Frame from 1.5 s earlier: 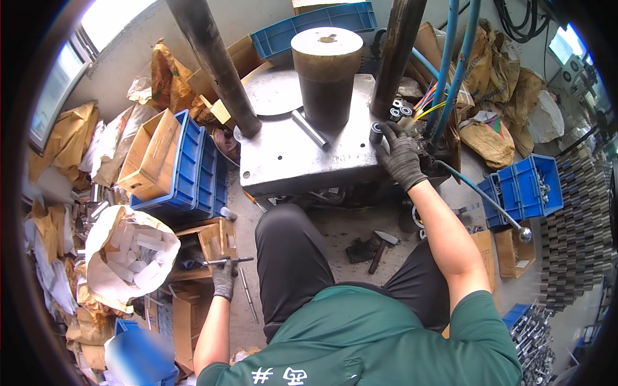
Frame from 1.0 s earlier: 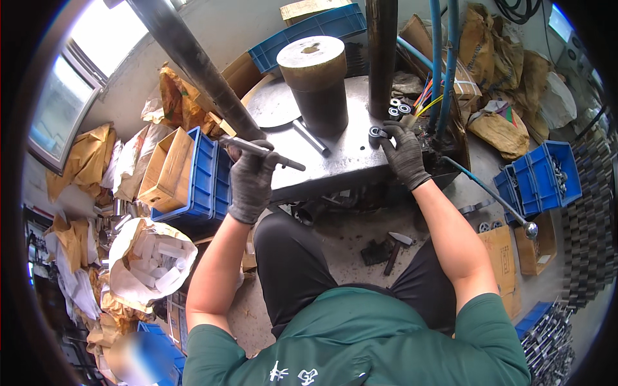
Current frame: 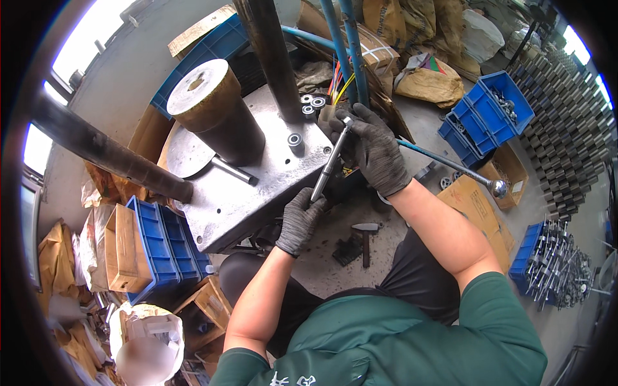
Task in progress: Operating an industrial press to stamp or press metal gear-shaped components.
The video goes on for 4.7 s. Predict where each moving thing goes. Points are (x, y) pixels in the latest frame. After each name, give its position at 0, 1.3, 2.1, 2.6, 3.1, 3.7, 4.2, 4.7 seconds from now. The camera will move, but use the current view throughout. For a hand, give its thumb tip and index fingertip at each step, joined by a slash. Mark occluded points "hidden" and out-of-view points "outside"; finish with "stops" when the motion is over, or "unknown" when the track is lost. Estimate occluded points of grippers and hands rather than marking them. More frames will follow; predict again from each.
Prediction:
steel shaft: (331, 160) (492, 259) (489, 254) (487, 254) (466, 236) (413, 198) (352, 161) (254, 176)
small ball bearing: hidden hidden hidden (492, 253) (468, 236) (408, 197) (354, 154) (253, 171)
bunch of spoked metal gears: hidden (463, 236) (463, 236) (460, 237) (446, 232) (415, 221) (286, 225) (226, 214)
single spoked metal gear: hidden (476, 254) (476, 254) (473, 254) hidden hidden (327, 232) (256, 222)
left hand: (324, 201)/(322, 199) (307, 228)/(311, 222) (297, 248)/(298, 242) (303, 255)/(299, 249) (330, 251)/(327, 243) (352, 246)/(341, 249) (247, 234)/(260, 227) (224, 219)/(208, 208)
right hand: (356, 121)/(344, 108) (505, 251)/(499, 255) (491, 248)/(491, 249) (473, 250)/(481, 248) (489, 221)/(495, 211) (439, 201)/(436, 181) (325, 218)/(327, 198) (252, 215)/(257, 193)

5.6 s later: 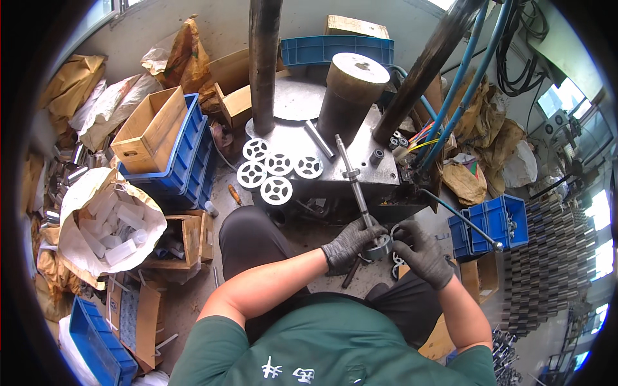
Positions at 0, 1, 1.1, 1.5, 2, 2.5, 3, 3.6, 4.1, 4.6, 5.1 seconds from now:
steel shaft: (354, 183) (349, 184) (346, 180) (336, 168) (342, 148) (344, 3) outside outside stops
small ball bearing: (351, 175) (347, 182) (344, 177) (334, 163) (343, 152) (344, 8) outside (371, 1) (375, 3) hidden hidden
single spoked metal gear: (379, 246) (380, 244) (380, 240) (369, 223) (356, 207) (360, 66) (359, 63) (367, 63) (372, 62) stops
blue press lever with ball knob: (464, 218) (454, 211) (453, 211) (451, 210) (457, 211) (457, 210) (458, 215) (448, 224) (449, 223) (456, 214) (451, 218)
left hand: (383, 232)/(383, 227) (379, 221)/(380, 224) (378, 217)/(380, 222) (368, 203)/(371, 212) (360, 196)/(358, 194) (358, 51)/(354, 52) (360, 46)/(356, 49) (371, 43)/(364, 42) (379, 26)/(364, 25) outside (377, 1)/(380, 3)
right hand: (394, 246)/(400, 232) (476, 241)/(474, 227) (477, 241)/(473, 226) (476, 245)/(471, 230) (470, 240)/(468, 230) (467, 238)/(463, 217) (464, 252)/(456, 237) (452, 270)/(453, 265) (453, 265)/(454, 261) (466, 245)/(463, 236) (462, 255)/(462, 248)

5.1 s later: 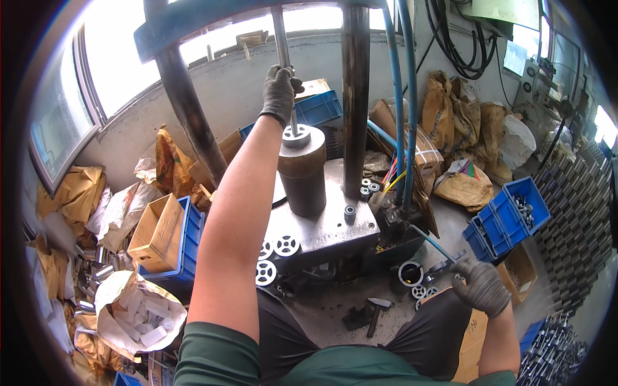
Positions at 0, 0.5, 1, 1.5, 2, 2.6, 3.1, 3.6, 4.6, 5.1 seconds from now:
steel shaft: (285, 66) (285, 66) (284, 69) (286, 73) (287, 77) (288, 77) (289, 82) (290, 90) (292, 95) (292, 98)
small ball bearing: hidden hidden (287, 71) (287, 78) (287, 80) (288, 80) (288, 82) (289, 88) (292, 97) (291, 101)
blue press lever with ball knob: (437, 247) (448, 216) (439, 256) (441, 258) (442, 207) (436, 257) (439, 252) (440, 258) (440, 249) (440, 250)
left hand: (286, 69)/(291, 68) (286, 69)/(291, 69) (282, 68)/(290, 67) (278, 74)/(287, 78) (297, 105)/(299, 113) (299, 104)/(301, 111) (295, 102)/(302, 109) (291, 106)/(298, 109) (293, 114)/(300, 117) (294, 113)/(300, 117)
right hand: (457, 281)/(458, 273) (469, 182)/(467, 162) (451, 305)/(450, 296) (454, 306)/(453, 299) (464, 157)/(463, 134) (449, 308)/(449, 305) (456, 296)/(452, 289) (443, 308)/(450, 303) (461, 288)/(456, 280) (460, 287)/(455, 280)

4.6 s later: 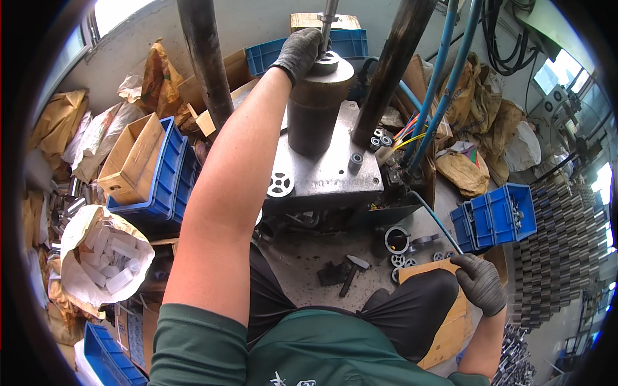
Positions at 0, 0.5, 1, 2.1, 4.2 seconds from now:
steel shaft: (329, 16) (328, 19) (328, 21) (326, 12) (359, 4)
small ball bearing: (328, 18) (327, 22) (327, 24) (326, 24) (358, 21)
blue press lever with ball knob: (441, 227) (441, 228) (440, 224) (459, 182) (462, 226)
left hand: (319, 40)/(325, 45) (320, 38)/(325, 45) (317, 40)/(325, 47) (311, 20)/(319, 31) (379, 197)/(377, 186)
right hand: (457, 274)/(453, 265) (456, 274)/(452, 264) (460, 270)/(455, 259) (514, 142)/(515, 149) (373, 227)/(380, 205)

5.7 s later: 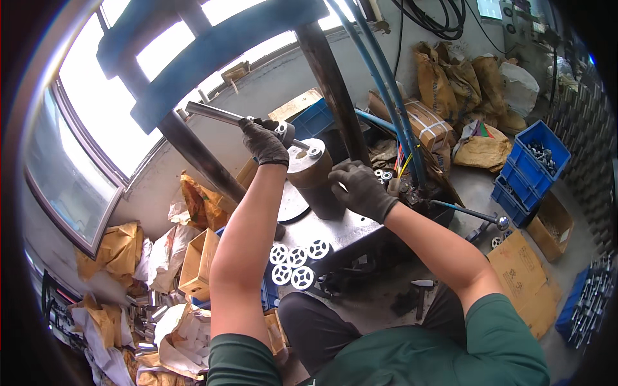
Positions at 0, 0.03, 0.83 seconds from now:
steel shaft: (246, 123) (249, 122) (265, 112)
single spoked metal gear: (283, 134) (286, 134) (296, 131)
blue press lever with ball knob: (468, 211) (468, 211) (446, 179)
left hand: (239, 119)/(258, 121) (241, 119)/(260, 121) (254, 106)/(273, 113)
right hand: (332, 181)/(332, 174) (342, 193)/(341, 186) (439, 138)/(443, 115)

